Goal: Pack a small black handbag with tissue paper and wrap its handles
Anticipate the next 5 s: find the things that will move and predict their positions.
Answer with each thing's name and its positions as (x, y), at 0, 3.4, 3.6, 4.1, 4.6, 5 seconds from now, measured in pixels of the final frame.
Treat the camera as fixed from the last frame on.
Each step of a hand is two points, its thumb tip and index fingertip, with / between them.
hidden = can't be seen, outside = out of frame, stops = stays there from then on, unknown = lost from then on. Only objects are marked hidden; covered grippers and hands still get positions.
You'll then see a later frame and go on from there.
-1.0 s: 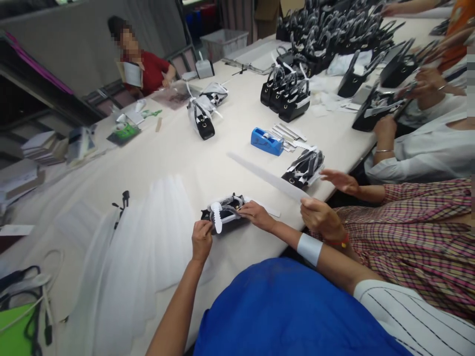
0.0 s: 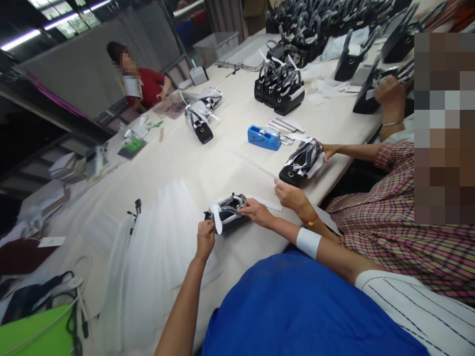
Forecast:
white paper strip: (269, 205) (260, 203) (262, 206) (266, 213) (272, 221) (271, 225)
right hand: (243, 213)/(238, 212) (270, 209)/(270, 208) (270, 207)/(271, 210) unknown

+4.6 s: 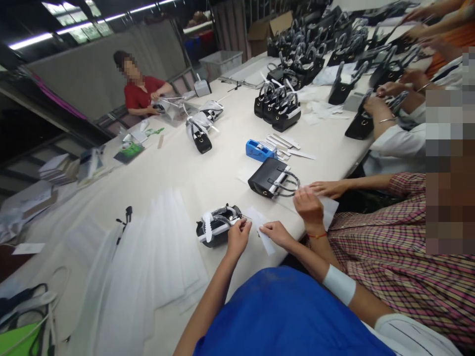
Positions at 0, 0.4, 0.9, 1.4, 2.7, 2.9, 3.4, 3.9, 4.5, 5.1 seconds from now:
white paper strip: (265, 238) (264, 242) (252, 234) (251, 228) (242, 252) (238, 255) (263, 214) (255, 220) (249, 221) (227, 223)
left hand: (251, 223)/(250, 220) (252, 224)/(250, 234) (245, 225)/(243, 230) (251, 225)/(249, 233) (236, 250)/(237, 250) (233, 254)/(234, 258) (193, 244)/(175, 235) (215, 231)/(211, 227) (214, 242)/(213, 232) (205, 239)/(207, 231)
right hand: (260, 228)/(264, 237) (256, 236)/(265, 239) (260, 219)/(262, 227) (253, 240)/(254, 229) (255, 261)/(255, 261) (255, 261)/(254, 260) (264, 217)/(264, 219) (258, 222)/(255, 221) (259, 226)/(253, 223) (235, 224)/(232, 225)

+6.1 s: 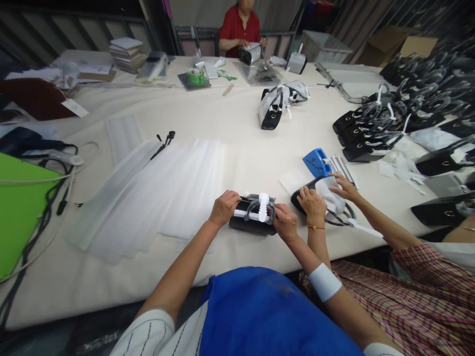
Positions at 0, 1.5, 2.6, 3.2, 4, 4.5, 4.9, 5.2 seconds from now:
white paper strip: (252, 201) (272, 236) (263, 210) (255, 203) (251, 198) (251, 196) (250, 197) (246, 194)
left hand: (239, 200)/(243, 201) (266, 228)/(268, 227) (242, 201)/(244, 198) (237, 207)/(241, 206) (237, 202)/(242, 199) stops
right hand: (273, 209)/(269, 212) (290, 237)/(281, 238) (293, 225)/(287, 223) (270, 213)/(271, 222) (271, 208)/(269, 214) (272, 203)/(269, 209) (273, 202)/(270, 203) (243, 196)/(244, 190)

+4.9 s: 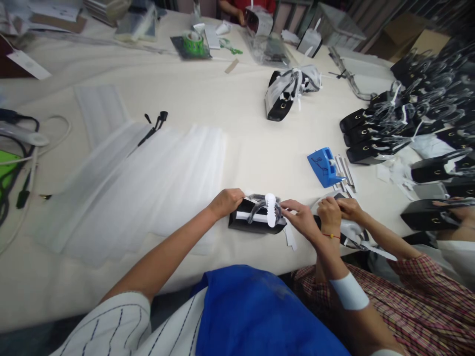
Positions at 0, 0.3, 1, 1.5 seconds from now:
right hand: (282, 207)/(279, 207) (251, 200)/(251, 192) (252, 194)/(253, 196) (252, 198)/(253, 199)

